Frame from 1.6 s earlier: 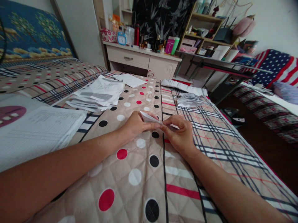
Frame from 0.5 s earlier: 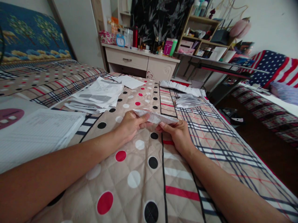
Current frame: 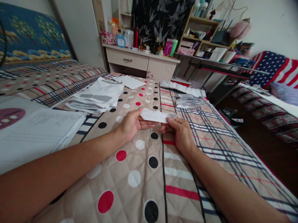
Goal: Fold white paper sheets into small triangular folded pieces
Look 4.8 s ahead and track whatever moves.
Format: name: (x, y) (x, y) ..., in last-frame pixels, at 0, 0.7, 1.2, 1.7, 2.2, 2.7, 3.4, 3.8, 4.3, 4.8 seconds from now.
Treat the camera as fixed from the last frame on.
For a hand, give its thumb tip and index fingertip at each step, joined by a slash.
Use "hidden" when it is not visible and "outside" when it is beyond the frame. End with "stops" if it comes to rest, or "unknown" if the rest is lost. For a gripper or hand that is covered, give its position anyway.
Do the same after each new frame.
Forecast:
folded white paper piece: (157, 116) (158, 118) (156, 118) (155, 123) (152, 126) (157, 125) (158, 129) (155, 126) (153, 123) (155, 122)
left hand: (143, 109)/(152, 113) (147, 112)/(147, 108) (146, 114)/(147, 112) (158, 123)/(159, 122) (154, 123)/(156, 125) (148, 119)/(150, 121) (149, 135)/(153, 136) (147, 128)/(145, 123) (148, 123)/(151, 116) (146, 120)/(151, 116)
right hand: (166, 118)/(164, 124) (172, 117)/(165, 128) (159, 125)/(163, 113) (161, 121)/(160, 123) (162, 122)/(161, 126) (166, 120)/(163, 121) (164, 128)/(158, 128) (159, 129)/(158, 125) (159, 125)/(159, 124) (164, 120)/(162, 120)

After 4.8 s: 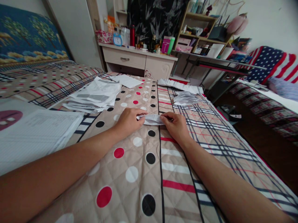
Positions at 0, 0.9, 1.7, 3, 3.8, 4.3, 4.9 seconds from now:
folded white paper piece: (153, 120) (156, 118) (171, 111) (185, 102) hidden hidden hidden
white sheet with grey print: (95, 93) (95, 93) (95, 93) (95, 93) (101, 91) stops
left hand: (144, 118)/(148, 113) (148, 115)/(149, 115) (149, 116)/(151, 115) (147, 118)/(151, 115) (104, 94)/(99, 87) (108, 105)/(103, 103) (105, 108)/(100, 103)
right hand: (162, 117)/(159, 118) (157, 123)/(157, 119) (177, 112)/(174, 114) (181, 104)/(182, 107) (148, 118)/(144, 117) stops

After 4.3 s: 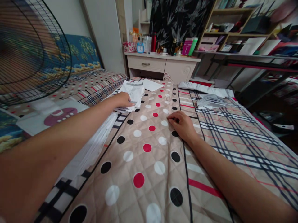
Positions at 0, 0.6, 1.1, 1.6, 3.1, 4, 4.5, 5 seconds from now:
white sheet with grey print: (131, 95) (131, 96) (134, 93) (178, 137) (181, 126) (177, 127) (179, 126) (187, 119)
left hand: (134, 107)/(130, 104) (133, 109)/(128, 104) (140, 105)/(139, 107) (164, 159)/(180, 161) (166, 126)/(175, 127) (163, 120)/(164, 114) (164, 129)/(175, 124) (178, 120)/(177, 122)
right hand: (171, 120)/(167, 120) (171, 120)/(167, 119) (171, 120)/(171, 110) (200, 145)/(183, 143) (193, 131)/(198, 117) (194, 127)/(192, 118) (192, 136)/(185, 124) (197, 122)/(199, 123)

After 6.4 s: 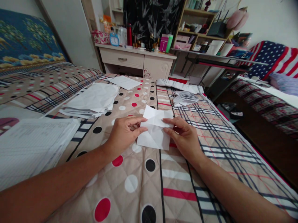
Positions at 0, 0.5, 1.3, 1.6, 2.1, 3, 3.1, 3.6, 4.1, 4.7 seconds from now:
white sheet with grey print: (156, 128) (155, 134) (156, 142) (155, 137) (156, 131) (159, 124) (159, 126) (158, 131) (158, 133) (149, 121)
left hand: (148, 128)/(147, 120) (147, 125)/(145, 125) (150, 129)/(148, 127) (148, 127)/(143, 121) (147, 126)/(142, 131) (147, 124)/(145, 129) (147, 124)/(145, 129) (146, 121)/(145, 112) (146, 129)/(149, 120) (144, 122)/(140, 124)
right hand: (165, 128)/(163, 121) (170, 124)/(169, 126) (162, 128)/(162, 135) (164, 126)/(162, 130) (166, 125)/(166, 129) (166, 126)/(168, 119) (166, 125)/(169, 117) (166, 125)/(164, 120) (166, 125)/(163, 122) (157, 144)/(157, 129)

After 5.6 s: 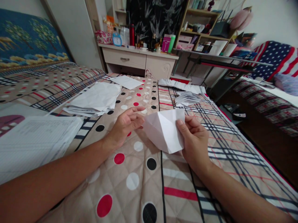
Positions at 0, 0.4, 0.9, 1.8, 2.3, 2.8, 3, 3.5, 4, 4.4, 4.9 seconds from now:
white sheet with grey print: (165, 129) (157, 138) (155, 149) (153, 152) (153, 152) (153, 130) (151, 128) (152, 136) (153, 135) (154, 131) (154, 132)
left hand: (143, 117)/(144, 110) (145, 120)/(145, 120) (150, 141)/(158, 139) (149, 138)/(154, 136) (150, 136)/(154, 133) (145, 122)/(145, 120) (146, 122)/(144, 119) (142, 131)/(147, 135) (141, 142)/(149, 140) (146, 136)/(148, 134) (145, 132)/(149, 134)
right hand: (178, 121)/(178, 118) (169, 124)/(169, 125) (165, 132)/(167, 134) (165, 142)/(168, 139) (166, 129)/(164, 129) (166, 137)/(167, 127) (159, 148)/(155, 132) (166, 149)/(159, 148) (159, 150)/(162, 149) (160, 142)/(162, 145) (157, 148)/(160, 143)

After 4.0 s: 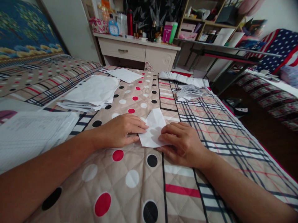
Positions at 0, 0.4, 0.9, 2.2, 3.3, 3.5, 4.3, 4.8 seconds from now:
white sheet with grey print: (154, 130) (155, 126) (155, 127) (158, 122) (155, 122) (154, 122) (151, 123) (153, 126)
left hand: (141, 138)/(149, 136) (146, 131)/(148, 129) (145, 127)/(149, 129) (147, 135)/(152, 133) (150, 129)/(150, 128) (150, 129)/(159, 113) (144, 121)/(145, 116) (146, 122)/(147, 121)
right hand: (161, 146)/(163, 145) (161, 138)/(164, 141) (158, 143)/(161, 139) (151, 149)/(153, 131) (157, 124)/(160, 111) (157, 121)/(161, 113) (160, 119)/(156, 113) (166, 121)/(162, 121)

